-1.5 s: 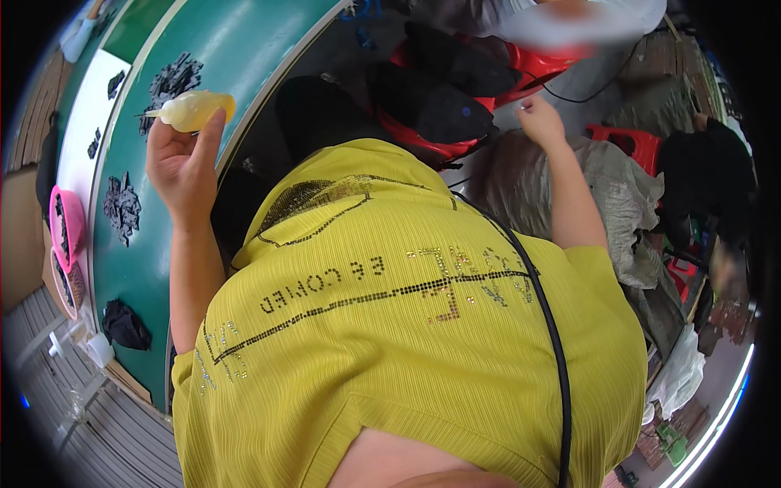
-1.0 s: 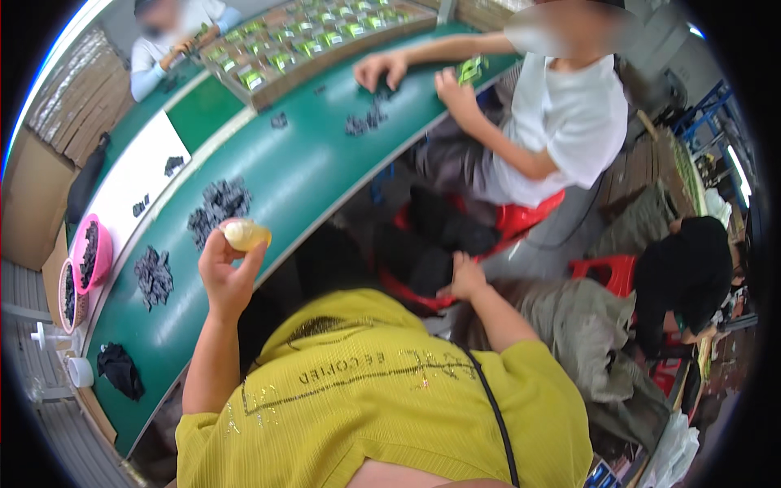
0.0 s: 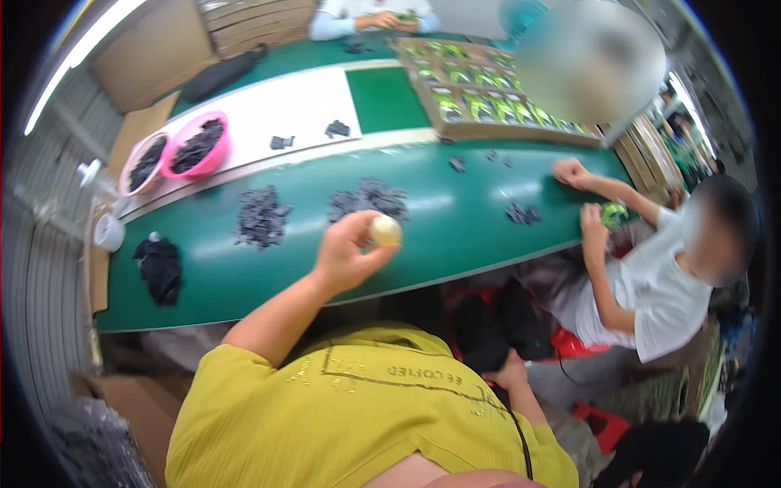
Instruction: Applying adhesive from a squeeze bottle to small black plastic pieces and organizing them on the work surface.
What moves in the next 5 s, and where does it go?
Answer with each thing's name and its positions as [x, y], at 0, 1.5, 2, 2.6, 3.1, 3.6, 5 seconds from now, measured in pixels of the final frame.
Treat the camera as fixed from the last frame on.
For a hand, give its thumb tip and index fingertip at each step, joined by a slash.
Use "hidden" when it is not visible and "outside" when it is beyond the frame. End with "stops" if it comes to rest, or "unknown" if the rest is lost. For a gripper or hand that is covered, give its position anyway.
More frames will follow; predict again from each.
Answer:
squeeze bottle of yellow adhesive: [384, 231] [375, 188] [325, 143] [357, 151] [361, 168] [354, 161] [349, 167]
small black plastic piece: hidden hidden hidden [310, 196] [326, 218] [320, 207] [320, 208]
left hand: [390, 247]/[383, 223] [379, 209]/[374, 190] [270, 199]/[258, 201] [310, 200]/[311, 192] [324, 221]/[327, 212] [322, 212]/[322, 205] [321, 212]/[322, 206]
right hand: [486, 376]/[510, 349] [375, 227]/[376, 190] [329, 157]/[327, 144] [375, 141]/[361, 145] [374, 151]/[356, 157] [348, 160]/[351, 153] [337, 168]/[344, 163]

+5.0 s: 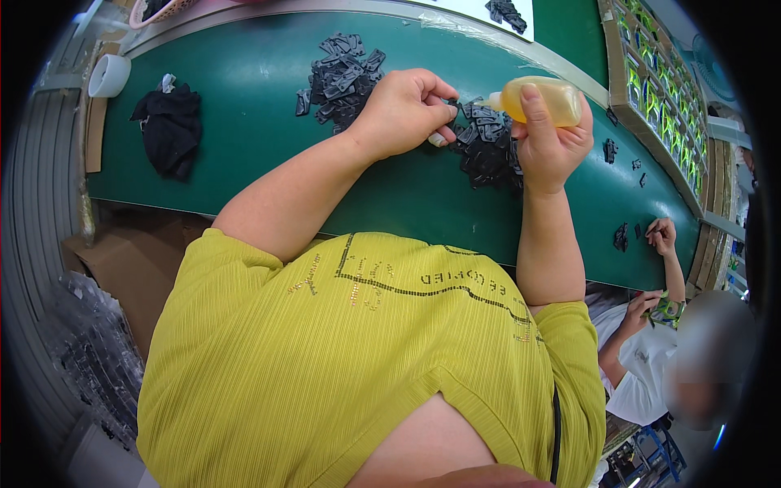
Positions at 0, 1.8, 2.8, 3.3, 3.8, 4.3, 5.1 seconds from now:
squeeze bottle of yellow adhesive: [539, 101] [540, 71] hidden hidden hidden hidden [432, 74]
left hand: [453, 111]/[454, 100] [511, 103]/[519, 35] [444, 81]/[444, 38] [439, 121]/[441, 75] [451, 100]/[447, 71] [429, 69]/[419, 54] [430, 64]/[422, 36]
right hand: [525, 91]/[534, 88] [570, 79]/[552, 58] unknown

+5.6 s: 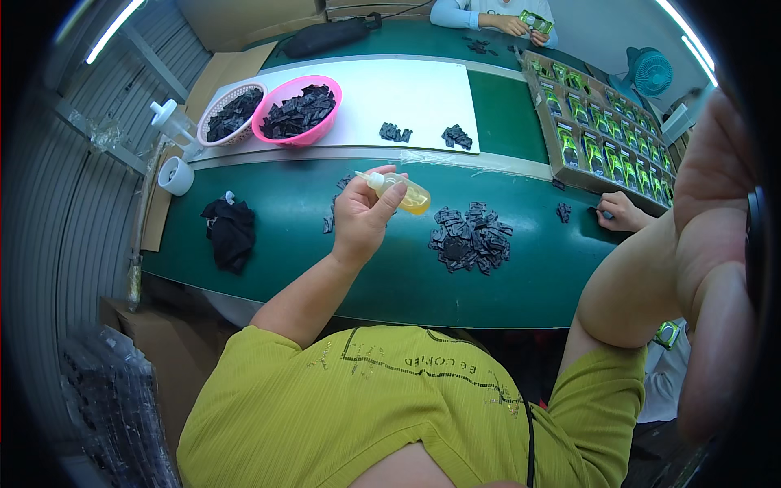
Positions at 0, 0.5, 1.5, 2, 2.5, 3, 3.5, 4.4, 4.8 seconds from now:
squeeze bottle of yellow adhesive: [403, 193] [405, 195] [416, 198] [409, 204] [467, 199] [473, 194] [501, 191] [487, 199] [485, 200]
small black plastic piece: hidden hidden hidden hidden hidden [403, 181] [441, 212] stops
left hand: [401, 187]/[395, 169] [402, 187]/[396, 170] [401, 191]/[397, 173] [407, 199]/[402, 183] [421, 196]/[413, 185] [405, 191]/[395, 190] [441, 218]/[444, 209] [443, 224]/[442, 215] [444, 224]/[442, 215]
right hand: [588, 207]/[570, 183] [594, 233]/[581, 221] [539, 207]/[518, 188] [400, 253]/[377, 171] [460, 203]/[470, 172] [478, 189]/[469, 174] [505, 192]/[502, 175] [477, 196]/[482, 191] [475, 197]/[480, 192]

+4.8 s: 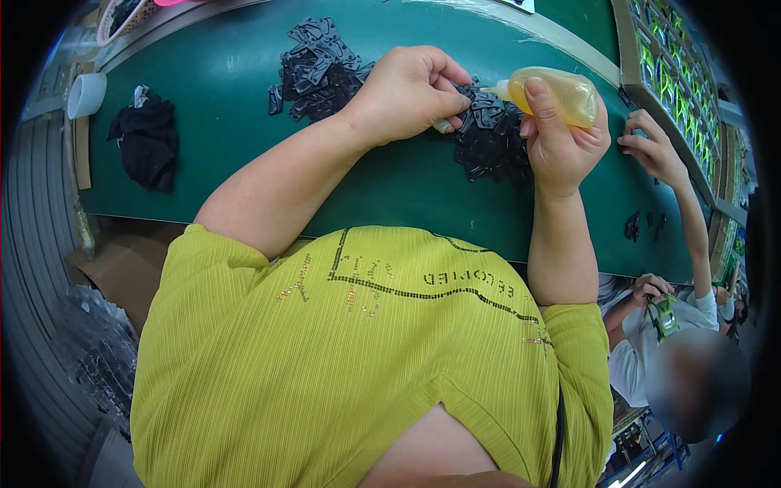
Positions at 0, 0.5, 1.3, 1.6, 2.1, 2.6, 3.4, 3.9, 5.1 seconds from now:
squeeze bottle of yellow adhesive: [550, 95] [551, 95] [551, 95] [544, 98] [579, 87] [581, 84] [584, 86] [558, 89] [558, 99]
small black plastic piece: [465, 90] [465, 89] [465, 86] [465, 89] [461, 83] outside hidden hidden hidden
right hand: [535, 85]/[543, 79] [533, 83]/[543, 78] [538, 88]/[544, 81] [527, 91]/[534, 83] [574, 79]/[571, 77] [582, 73]/[575, 69] [589, 78]/[580, 71] [546, 78]/[554, 72] [552, 88]/[557, 82]

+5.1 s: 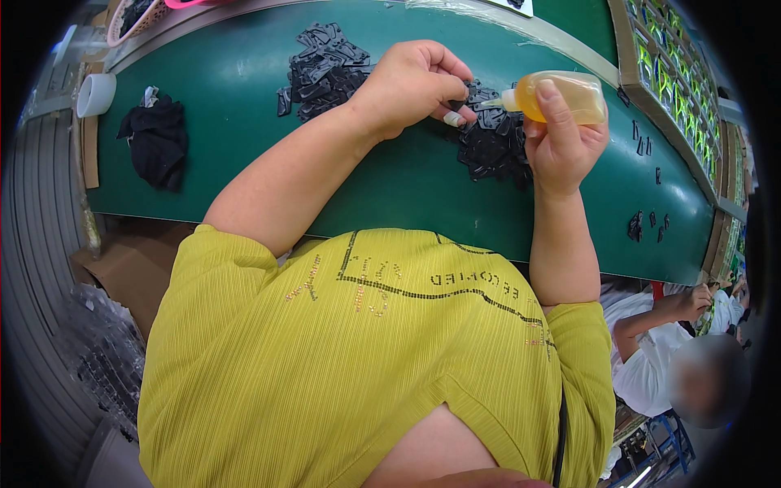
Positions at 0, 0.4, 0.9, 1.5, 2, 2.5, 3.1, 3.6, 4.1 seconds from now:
squeeze bottle of yellow adhesive: [556, 98] [542, 98] [535, 92] [588, 81] [594, 71] [608, 63] [606, 68] [597, 78] [588, 77]
small black plastic piece: hidden hidden hidden hidden [490, 58] [495, 59] [440, 36] [450, 60] [453, 66]
left hand: [467, 91]/[468, 81] [466, 89]/[466, 78] [466, 89]/[467, 76] outside [500, 72]/[485, 47] [494, 61]/[482, 51] [440, 42]/[440, 27] [448, 63]/[449, 52] [451, 69]/[452, 56]
right hand: [550, 87]/[555, 82] [525, 90]/[537, 82] [516, 85]/[527, 76] [586, 72]/[585, 68] [605, 60]/[598, 66] [612, 55]/[605, 53] [608, 60]/[598, 52] [599, 64]/[592, 66] [587, 63]/[581, 62]

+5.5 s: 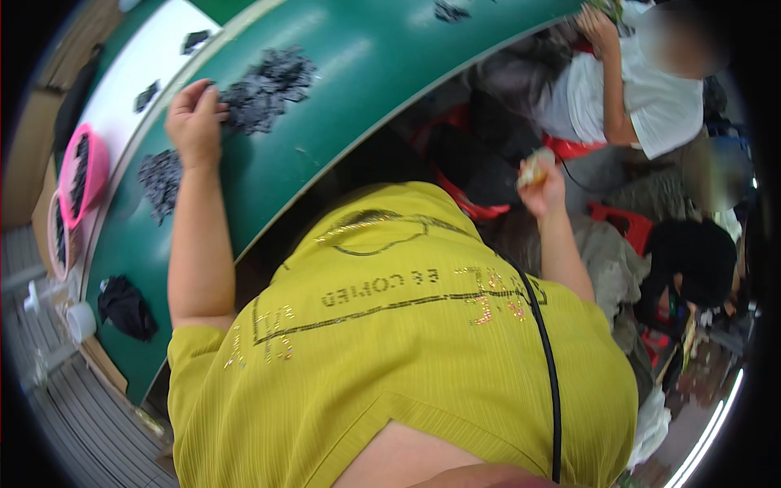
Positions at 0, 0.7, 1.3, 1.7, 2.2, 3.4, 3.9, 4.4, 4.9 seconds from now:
squeeze bottle of yellow adhesive: [535, 168] [523, 187] outside [259, 34] [260, 34] [268, 36] [261, 44] [278, 11] [287, 11]
small black plastic piece: [211, 85] [230, 76] [242, 88] [241, 95] [245, 93] hidden [243, 93] [239, 92] [158, 96]
left hand: [215, 86]/[212, 79] [232, 80]/[228, 76] [244, 94]/[240, 85] [244, 99]/[240, 91] [249, 99]/[246, 92] unknown
right hand: [542, 160]/[538, 158] [530, 174]/[519, 173] outside [243, 43]/[247, 33] [248, 42]/[251, 32] [254, 42]/[259, 31] [247, 54]/[250, 40] [269, 9]/[269, 11] [279, 6]/[278, 10]

